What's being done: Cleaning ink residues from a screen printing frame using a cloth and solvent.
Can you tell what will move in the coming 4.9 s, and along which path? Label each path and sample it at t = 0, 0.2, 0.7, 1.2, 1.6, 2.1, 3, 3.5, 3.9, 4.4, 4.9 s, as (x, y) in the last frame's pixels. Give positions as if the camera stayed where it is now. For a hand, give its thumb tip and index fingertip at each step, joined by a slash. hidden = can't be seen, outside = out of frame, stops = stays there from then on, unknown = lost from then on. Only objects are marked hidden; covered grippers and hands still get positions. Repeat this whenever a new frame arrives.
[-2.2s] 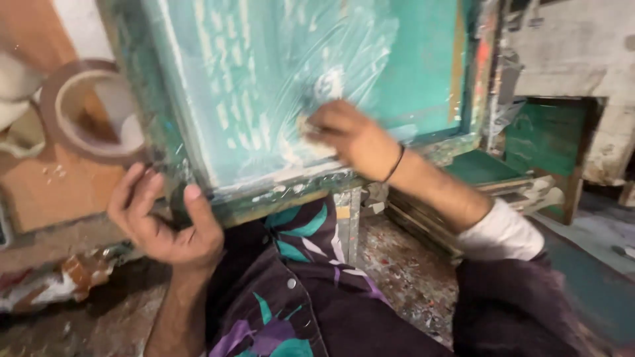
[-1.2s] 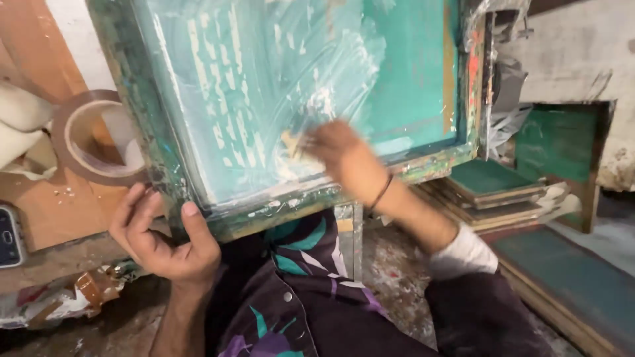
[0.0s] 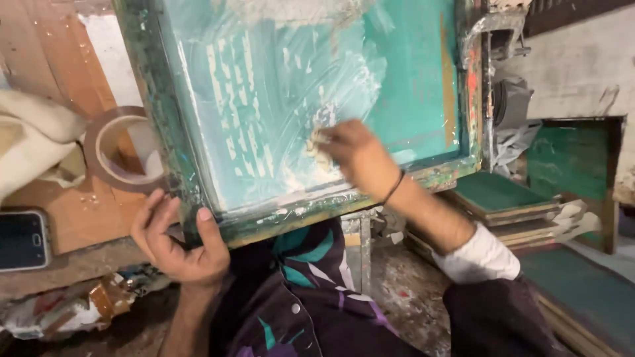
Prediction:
small ink-stained rag: (319, 146) (334, 111) (339, 101) (314, 125) (341, 76) (296, 138) (294, 70) (197, 56) (201, 34) (179, 39) (189, 42)
right hand: (335, 149)/(318, 144) (352, 129)/(339, 120) (358, 104)/(343, 92) (340, 129)/(326, 118) (360, 109)/(347, 102) (324, 138)/(300, 124) (311, 80)/(293, 65) (217, 73)/(191, 59) (215, 40)/(201, 24) (194, 33)/(175, 23) (204, 54)/(191, 48)

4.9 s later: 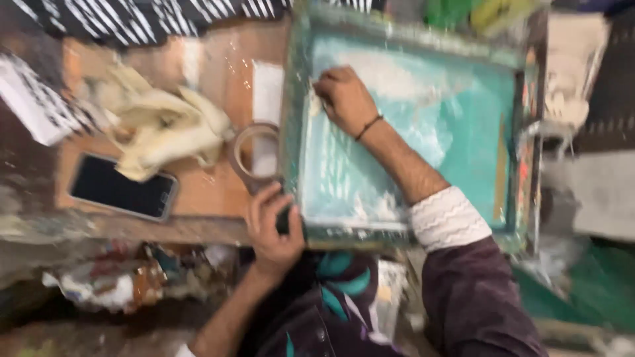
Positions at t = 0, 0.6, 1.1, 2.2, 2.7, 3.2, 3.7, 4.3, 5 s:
small ink-stained rag: (317, 99) (322, 76) (325, 127) (312, 136) (312, 153) (320, 109) (376, 86) (356, 62) (435, 217)
right hand: (324, 109)/(317, 103) (335, 86)/(324, 75) (333, 138)/(332, 134) (320, 143)/(311, 135) (330, 161)/(312, 148) (339, 133)/(324, 114) (384, 98)/(377, 87) (358, 75)/(353, 62) (444, 232)/(432, 226)

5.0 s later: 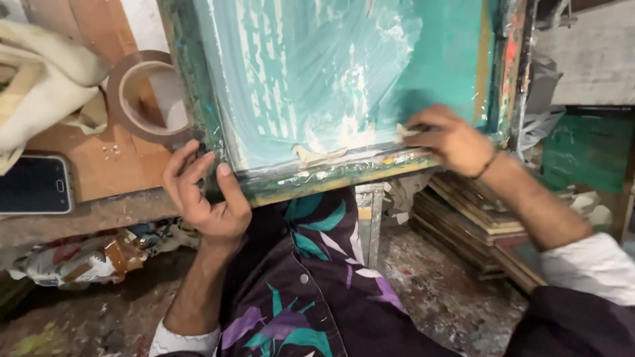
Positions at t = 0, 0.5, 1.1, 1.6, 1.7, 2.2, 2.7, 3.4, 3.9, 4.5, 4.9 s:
small ink-stained rag: (406, 132) (373, 139) (228, 44) (223, 41) (236, 121) (285, 107) (312, 122) (340, 125) (349, 87) (354, 104) (347, 111)
left hand: (223, 169)/(210, 158) (220, 169)/(204, 159) (204, 184)/(207, 161) (213, 180)/(210, 159) (208, 180)/(206, 160) (214, 178)/(208, 161) (212, 176)/(209, 163) stops
right hand: (417, 147)/(403, 144) (394, 152)/(370, 150) (247, 57)/(231, 49) (245, 48)/(225, 38) (253, 131)/(237, 131) (302, 119)/(290, 118) (350, 114)/(330, 107) (365, 128)/(343, 115) (372, 88)/(359, 82) (381, 120)/(364, 103) (371, 123)/(354, 115)

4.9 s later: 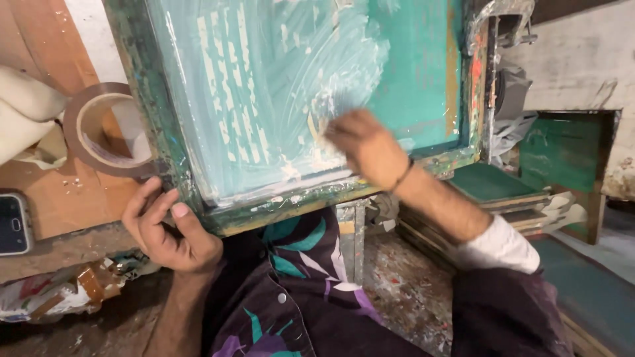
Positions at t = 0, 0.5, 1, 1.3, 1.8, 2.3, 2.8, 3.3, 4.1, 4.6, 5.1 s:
small ink-stained rag: (319, 132) (323, 80) (303, 146) (305, 148) (310, 118) (313, 125) (324, 146) (349, 114) (349, 113) (273, 130) (278, 168)
right hand: (344, 143)/(326, 135) (340, 80)/(329, 70) (323, 148)/(303, 145) (326, 156)/(305, 142) (333, 125)/(316, 114) (338, 124)/(319, 117) (337, 142)/(326, 139) (359, 136)/(344, 126) (354, 131)/(338, 125) (286, 130)/(275, 126) (299, 155)/(282, 142)

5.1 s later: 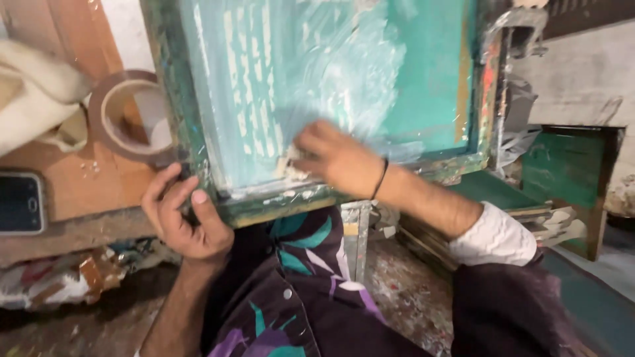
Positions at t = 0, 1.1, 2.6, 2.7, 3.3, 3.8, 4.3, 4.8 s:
small ink-stained rag: (292, 165) (336, 58) outside outside outside (245, 14) outside outside
left hand: (199, 190)/(191, 177) (203, 189)/(197, 179) (210, 190)/(201, 180) (212, 190)/(203, 180) (213, 193)/(205, 181) (214, 193)/(203, 182) stops
right hand: (313, 154)/(297, 140) (345, 80)/(328, 62) (338, 1)/outside outside (289, 16)/outside (266, 46)/(243, 16) (272, 10)/outside outside

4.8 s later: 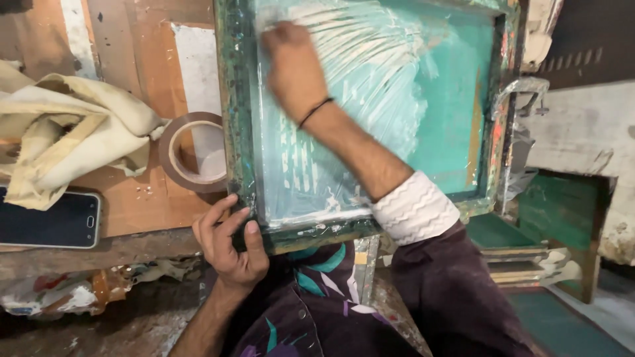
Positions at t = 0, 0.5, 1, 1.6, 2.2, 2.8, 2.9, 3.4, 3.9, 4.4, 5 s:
small ink-stained rag: (268, 34) (251, 19) (388, 32) (315, 125) outside hidden hidden hidden hidden hidden hidden
large cream cloth: (71, 131) (71, 131) (71, 131) (71, 131) (71, 131) (181, 187) (236, 203) (293, 198) (437, 41) (285, 158) (391, 27)
left hand: (252, 223)/(244, 210) (252, 223)/(244, 209) (251, 223)/(242, 210) (239, 237)/(216, 227) (251, 309)/(244, 310) (208, 322)/(148, 281) (231, 258)/(216, 224) (320, 189)/(318, 173) (264, 227)/(237, 199) (259, 238)/(230, 215) (260, 234)/(235, 216)
right hand: (288, 52)/(275, 27) (279, 42)/(263, 21) (385, 44)/(384, 42) (340, 126)/(329, 111) (102, 209)/(15, 212) (208, 259)/(206, 253) (241, 246)/(229, 229) (334, 227)/(345, 176) (428, 40)/(442, 35) (290, 178)/(271, 169) (361, 17)/(372, 14)

